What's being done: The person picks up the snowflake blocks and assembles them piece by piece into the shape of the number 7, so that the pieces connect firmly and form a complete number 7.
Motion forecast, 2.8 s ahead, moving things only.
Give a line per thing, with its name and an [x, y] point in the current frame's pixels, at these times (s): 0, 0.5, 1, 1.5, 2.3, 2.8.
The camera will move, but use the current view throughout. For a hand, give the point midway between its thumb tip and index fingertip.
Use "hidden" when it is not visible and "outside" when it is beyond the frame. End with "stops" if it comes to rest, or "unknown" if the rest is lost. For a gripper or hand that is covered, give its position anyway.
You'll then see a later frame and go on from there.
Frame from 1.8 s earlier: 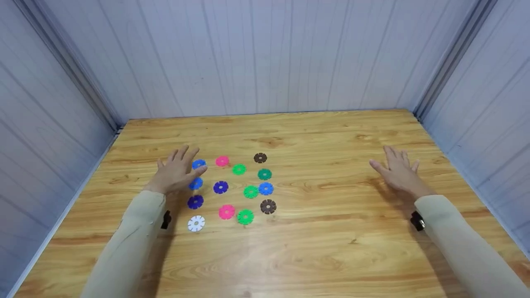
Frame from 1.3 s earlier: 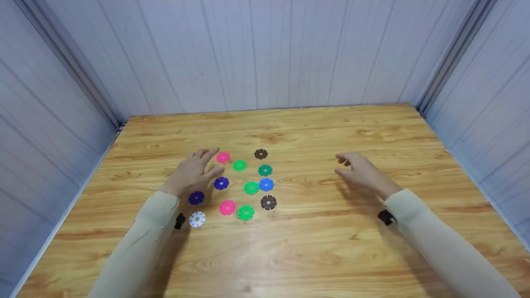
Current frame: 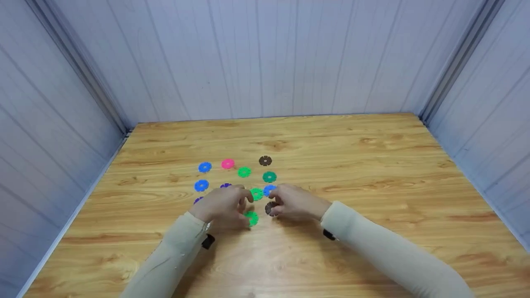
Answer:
brown snowflake block: [271, 209] [271, 209] [270, 209] [272, 208] [315, 184] [323, 181]
bright green snowflake block: [251, 219] [250, 219] [251, 219] [252, 217] [252, 216] [265, 197]
left hand: [248, 213] [246, 218] [248, 218] [250, 217] [250, 216] [260, 199]
right hand: [268, 208] [268, 210] [269, 208] [271, 206] [313, 181] [323, 178]

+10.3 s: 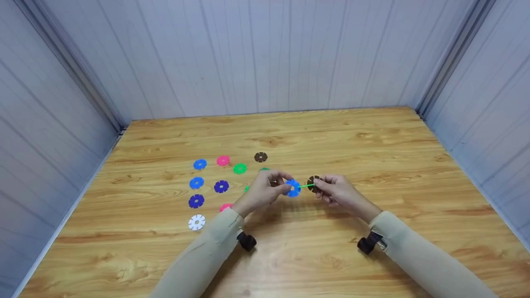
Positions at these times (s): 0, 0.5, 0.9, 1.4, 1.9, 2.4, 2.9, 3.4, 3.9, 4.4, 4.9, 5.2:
brown snowflake block: [315, 184] [316, 181] [315, 181] [315, 175] [319, 176] [321, 177] [321, 178] [321, 177] [320, 177] [317, 176] [312, 173] [309, 174]
bright green snowflake block: [306, 186] [307, 184] [307, 185] [307, 180] [311, 180] [313, 181] [313, 182] [313, 182] [312, 181] [308, 180] [304, 176] [302, 176]
pink snowflake block: [226, 209] [226, 209] [226, 209] [226, 209] [226, 209] [226, 209] [228, 211] [230, 211] [245, 199] [262, 183] [275, 183] [277, 183]
left hand: [289, 182] [293, 181] [293, 182] [292, 181] [266, 176] [242, 193] [224, 208] [226, 211] [243, 194] [261, 185] [273, 184] [275, 185]

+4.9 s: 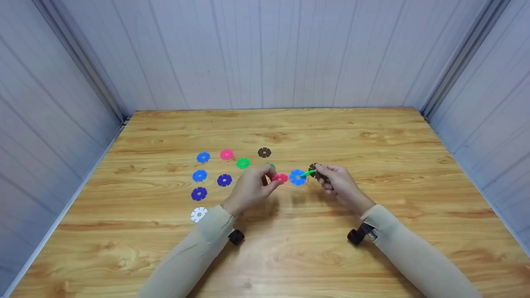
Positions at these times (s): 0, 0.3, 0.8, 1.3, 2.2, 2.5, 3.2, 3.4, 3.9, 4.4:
brown snowflake block: [316, 171] [313, 171] [314, 170] [316, 170] [314, 158] [320, 158] [327, 157] [323, 157] [322, 157] [326, 156]
bright green snowflake block: [308, 173] [306, 173] [305, 172] [307, 173] [309, 164] [315, 164] [322, 164] stops
light blue snowflake block: [297, 177] [295, 177] [296, 177] [297, 177] [300, 173] [306, 174] [315, 173] stops
pink snowflake block: [280, 179] [283, 179] [285, 179] [289, 179] [295, 180] [300, 181] [310, 181] stops
dark green snowflake block: [270, 167] [270, 167] [270, 167] [270, 167] [270, 167] [270, 167] [270, 167] [269, 169] [272, 172] [283, 176]
left hand: [276, 180] [279, 180] [281, 181] [284, 182] [291, 183] [287, 184] [265, 167] [266, 169] [271, 170] [281, 174]
right hand: [313, 169] [312, 169] [312, 168] [313, 167] [299, 175] [304, 176] [312, 175] stops

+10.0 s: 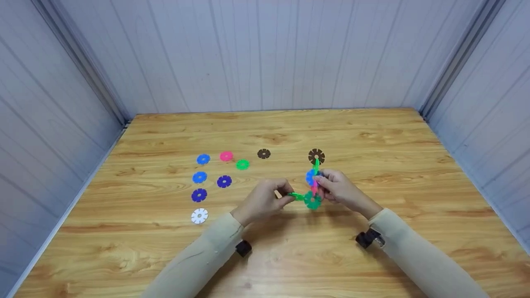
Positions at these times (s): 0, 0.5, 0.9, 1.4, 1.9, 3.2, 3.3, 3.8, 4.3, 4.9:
brown snowflake block: [316, 156] [315, 155] [312, 155] [311, 146] [309, 149] [299, 139] [302, 139] [307, 136] [307, 138] [302, 138]
bright green snowflake block: [316, 166] [316, 165] [313, 165] [312, 154] [312, 157] [302, 148] [304, 148] [311, 146] [309, 147] [305, 147]
light blue snowflake block: [313, 177] [313, 176] [310, 175] [312, 167] [312, 169] [305, 160] [308, 159] [313, 157] [312, 158] [308, 158]
pink snowflake block: [315, 188] [314, 186] [314, 185] [317, 177] [317, 178] [310, 170] [311, 169] [317, 168] [316, 169] [312, 169]
dark green snowflake block: [312, 200] [313, 198] [312, 197] [318, 190] [318, 191] [311, 181] [313, 181] [318, 179] [317, 179] [314, 180]
bright green snowflake block: [296, 196] [297, 194] [299, 195] [306, 190] [310, 191] [301, 183] [303, 182] [309, 181] [309, 181] [305, 183]
dark blue snowflake block: [224, 181] [224, 181] [224, 181] [224, 181] [224, 181] [224, 181] [224, 181] hidden hidden [247, 179]
left hand: [292, 197] [292, 196] [294, 196] [300, 193] [302, 194] [290, 185] [284, 184] [240, 174] [225, 180] [244, 178]
right hand: [313, 180] [313, 178] [311, 177] [313, 166] [314, 169] [312, 180] [313, 179] [319, 178] [318, 179] [314, 179]

